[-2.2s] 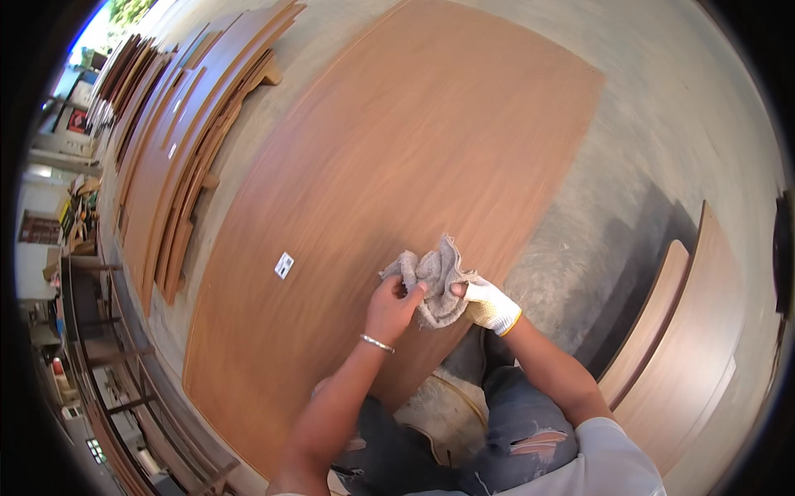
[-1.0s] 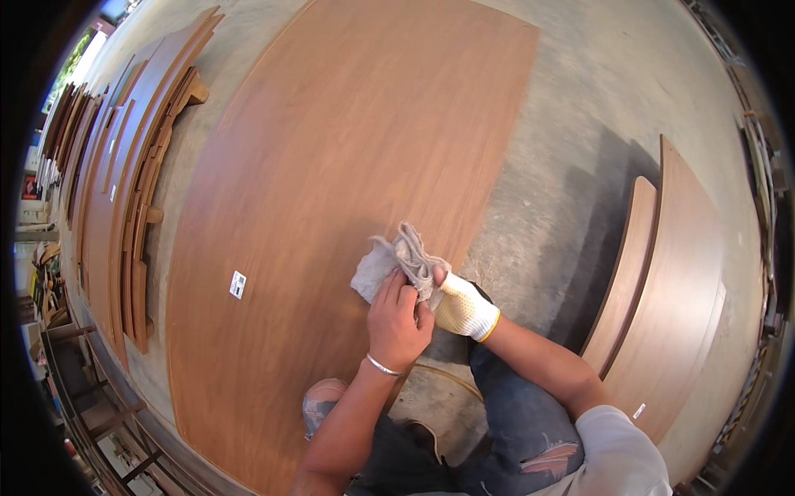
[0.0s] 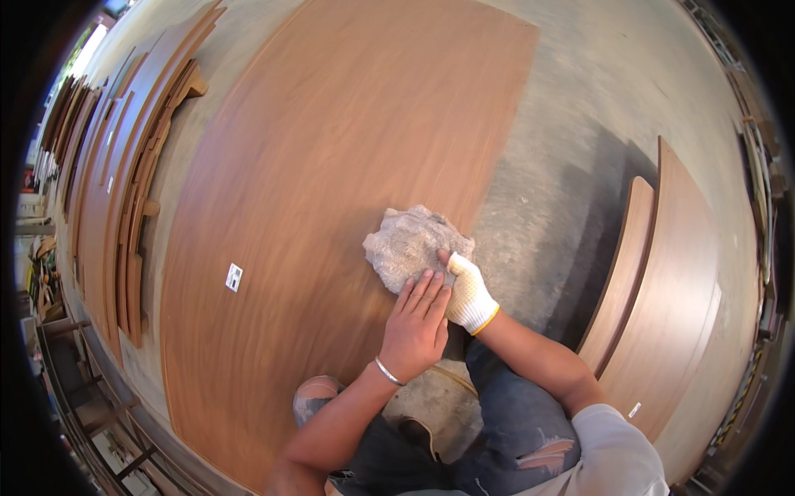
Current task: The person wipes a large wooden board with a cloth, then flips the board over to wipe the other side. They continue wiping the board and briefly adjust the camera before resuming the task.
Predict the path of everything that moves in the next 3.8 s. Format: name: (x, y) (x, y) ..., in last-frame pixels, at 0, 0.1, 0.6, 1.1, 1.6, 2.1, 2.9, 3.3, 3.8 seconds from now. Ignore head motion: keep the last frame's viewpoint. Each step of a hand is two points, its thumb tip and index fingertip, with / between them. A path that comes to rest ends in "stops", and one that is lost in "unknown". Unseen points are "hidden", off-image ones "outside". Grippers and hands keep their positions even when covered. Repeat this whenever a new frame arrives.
grey wiping cloth: (414, 244) (415, 240) (434, 263) (491, 145) (484, 178) (456, 228) (440, 265) (404, 354) (394, 366)
left hand: (440, 319)/(445, 285) (434, 315)/(439, 282) (345, 281)/(330, 257) (353, 268)/(332, 240) (354, 267)/(334, 239) (351, 270)/(330, 242) (363, 261)/(339, 233) stops
right hand: (447, 255)/(433, 252) (446, 253)/(430, 247) (443, 311)/(435, 283) (487, 172)/(495, 146) (475, 223)/(474, 192) (456, 281)/(441, 259) (466, 300)/(446, 283) (443, 360)/(420, 359) (426, 376)/(403, 373)

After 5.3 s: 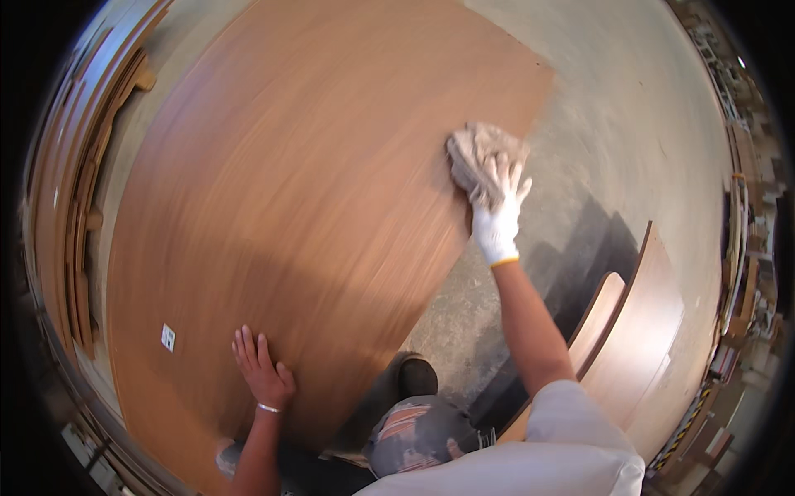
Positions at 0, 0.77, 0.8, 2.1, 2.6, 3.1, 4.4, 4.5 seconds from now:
grey wiping cloth: (482, 156) (533, 91) (538, 83) (519, 97) (536, 78) (469, 194) (513, 123) (488, 171)
left hand: (279, 363)/(259, 335) (285, 208)/(279, 173) (284, 208)/(277, 173) (280, 213)/(272, 180) (282, 213)/(276, 177) (277, 212)/(271, 178) (284, 206)/(277, 172) (284, 205)/(278, 172)
right hand: (478, 188)/(494, 156) (531, 111)/(549, 98) (532, 103)/(548, 91) (520, 112)/(538, 101) (531, 99)/(540, 97) (467, 232)/(476, 198) (511, 155)/(517, 140) (486, 199)/(493, 177)

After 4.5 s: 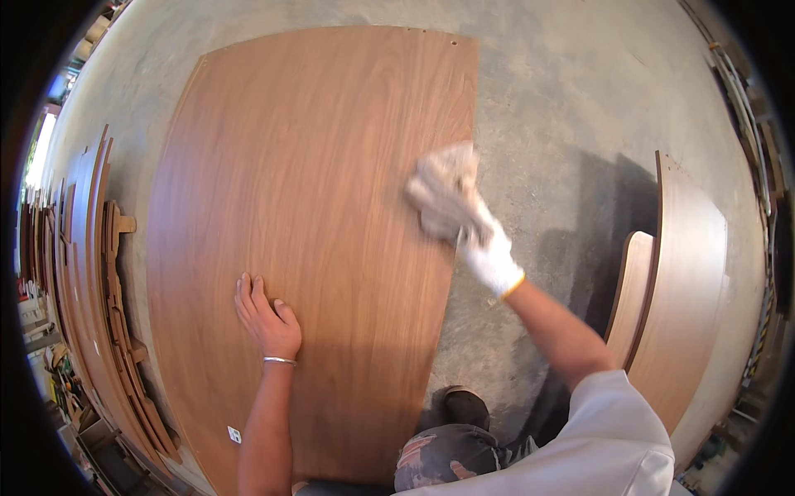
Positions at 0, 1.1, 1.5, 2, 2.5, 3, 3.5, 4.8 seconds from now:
grey wiping cloth: (445, 191) (411, 391) (431, 299) (426, 320) (437, 174) (410, 31) (247, 41) (211, 63)
left hand: (276, 303)/(256, 278) (304, 362)/(286, 335) (304, 362)/(287, 335) (303, 360)/(289, 333) (211, 315)/(199, 293) (222, 322)/(204, 299) (227, 322)/(208, 297) (232, 318)/(211, 294)
right hand: (454, 222)/(455, 193) (437, 419)/(414, 402) (459, 338)/(439, 306) (445, 357)/(435, 321) (451, 201)/(443, 163) (407, 45)/(424, 21) (247, 50)/(259, 29) (218, 73)/(214, 58)

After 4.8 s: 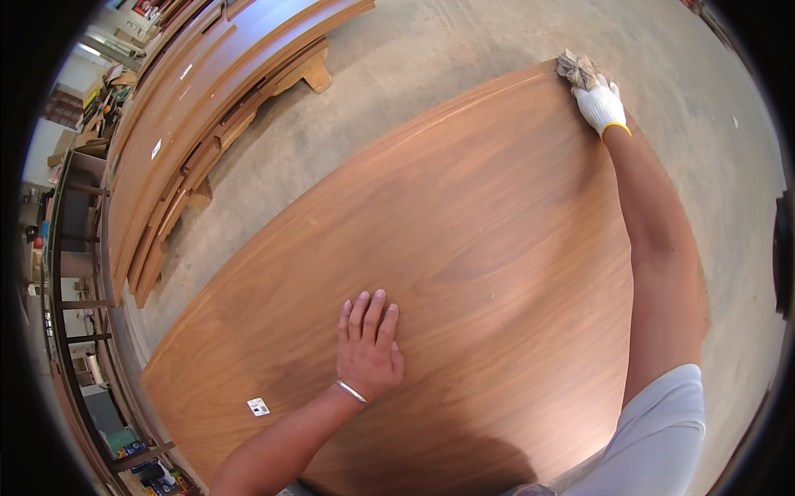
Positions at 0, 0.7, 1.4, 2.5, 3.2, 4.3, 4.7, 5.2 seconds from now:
grey wiping cloth: (575, 69) (459, 90) (291, 211) (461, 91) (544, 65) (498, 82) (225, 260) (235, 262)
left hand: (391, 344)/(394, 304) (384, 345)/(387, 306) (397, 341)/(397, 302) (391, 342)/(393, 302) (398, 342)/(397, 303) (411, 343)/(405, 301) (422, 328)/(419, 297) (241, 444)/(222, 437)
right hand: (573, 87)/(579, 68) (468, 99)/(460, 81) (305, 215)/(297, 197) (474, 94)/(472, 78) (541, 78)/(555, 61) (504, 91)/(501, 67) (241, 274)/(227, 255) (247, 270)/(226, 247)

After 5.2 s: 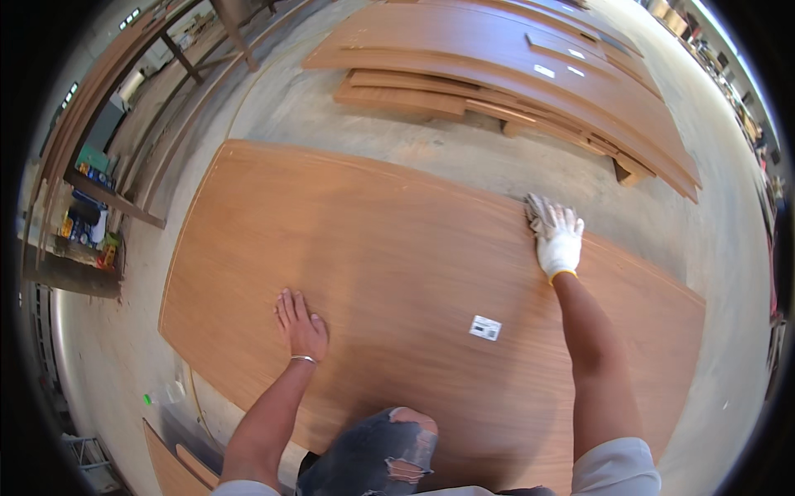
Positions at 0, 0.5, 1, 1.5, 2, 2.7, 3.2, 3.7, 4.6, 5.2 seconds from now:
grey wiping cloth: (540, 213) (385, 158) (298, 218) (491, 231) (357, 294) (389, 359) (397, 367) (389, 371) (270, 446) (491, 489)
left hand: (315, 318)/(296, 293) (334, 327)/(313, 299) (339, 328)/(318, 302) (346, 325)/(323, 299) (351, 320)/(330, 296) (311, 306)/(307, 278) (223, 385)/(211, 383) (245, 384)/(231, 381) (245, 375)/(234, 374) (244, 371)/(235, 372)
right hand: (543, 229)/(548, 200) (418, 183)/(418, 162) (361, 233)/(357, 233) (519, 246)/(531, 229) (407, 331)/(395, 307) (425, 385)/(426, 359) (421, 383)/(423, 359) (432, 377)/(430, 353) (313, 458)/(297, 449) outside/(492, 491)

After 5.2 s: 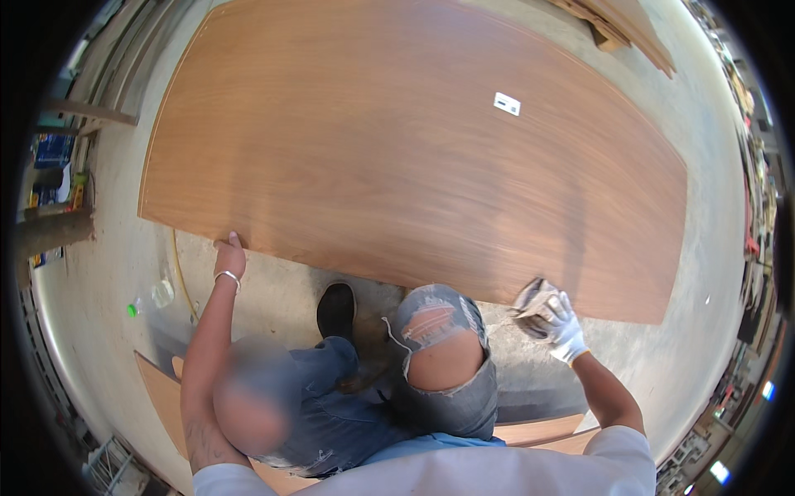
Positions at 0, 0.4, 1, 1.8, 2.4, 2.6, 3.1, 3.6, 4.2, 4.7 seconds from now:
grey wiping cloth: (534, 308) (609, 303) (243, 305) (207, 401) (205, 423) (205, 423) (205, 423) hidden hidden hidden
large wooden board with white label: (416, 155) (416, 155) (416, 155) (416, 155) (416, 155) (416, 155) (403, 110) (413, 155) (397, 162) (410, 153)
left hand: (233, 229)/(222, 241) (260, 251)/(260, 250) (275, 316)/(269, 302) (241, 398)/(223, 391) (220, 321)/(203, 297) (261, 262)/(261, 226) (333, 232)/(334, 204) (338, 297)/(337, 271) (295, 293)/(297, 267) (291, 283)/(296, 254)
right hand: (538, 333)/(531, 316) (598, 305)/(605, 294) (306, 239)/(309, 231) (398, 207)/(374, 187) (551, 273)/(538, 262) (546, 282)/(540, 268) (540, 282)/(540, 273) (542, 313)/(540, 305) (505, 340)/(500, 332) (558, 332)/(550, 317)

